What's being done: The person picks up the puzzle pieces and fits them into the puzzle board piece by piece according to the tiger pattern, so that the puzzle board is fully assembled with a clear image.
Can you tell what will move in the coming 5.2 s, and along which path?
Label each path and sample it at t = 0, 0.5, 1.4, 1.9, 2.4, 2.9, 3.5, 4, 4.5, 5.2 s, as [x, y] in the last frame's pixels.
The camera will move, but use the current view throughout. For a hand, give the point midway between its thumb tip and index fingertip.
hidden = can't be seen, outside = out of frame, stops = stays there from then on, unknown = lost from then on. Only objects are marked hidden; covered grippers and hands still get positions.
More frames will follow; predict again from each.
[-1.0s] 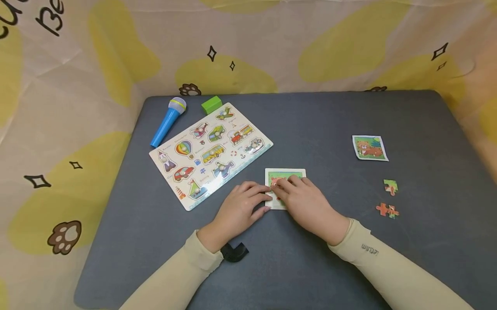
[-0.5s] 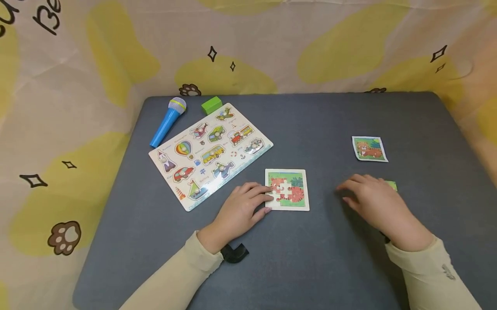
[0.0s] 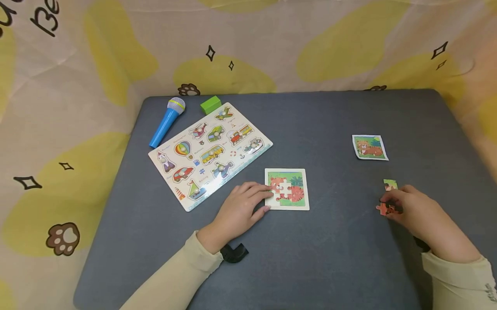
orange tiger-pattern jigsaw section: [388, 208] [384, 207] [314, 180] [298, 176] [287, 184] stops
green corner jigsaw piece: [391, 184] [391, 184] [391, 184] [391, 184] [391, 184] [391, 184] [391, 184] [391, 184] [389, 186] [360, 183]
right hand: [382, 211] [375, 209] [308, 181] [292, 180] [285, 184] [282, 190] [285, 191] [313, 179] [379, 187] [349, 186]

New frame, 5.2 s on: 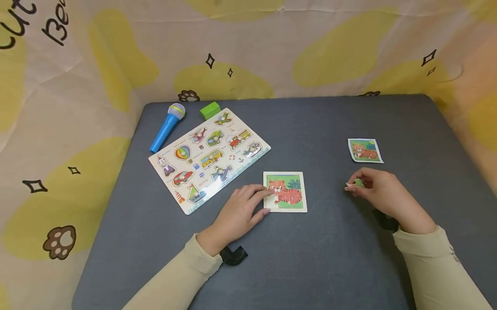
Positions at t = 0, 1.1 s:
green corner jigsaw piece: [356, 184] [288, 184]
right hand: [346, 188] [284, 185]

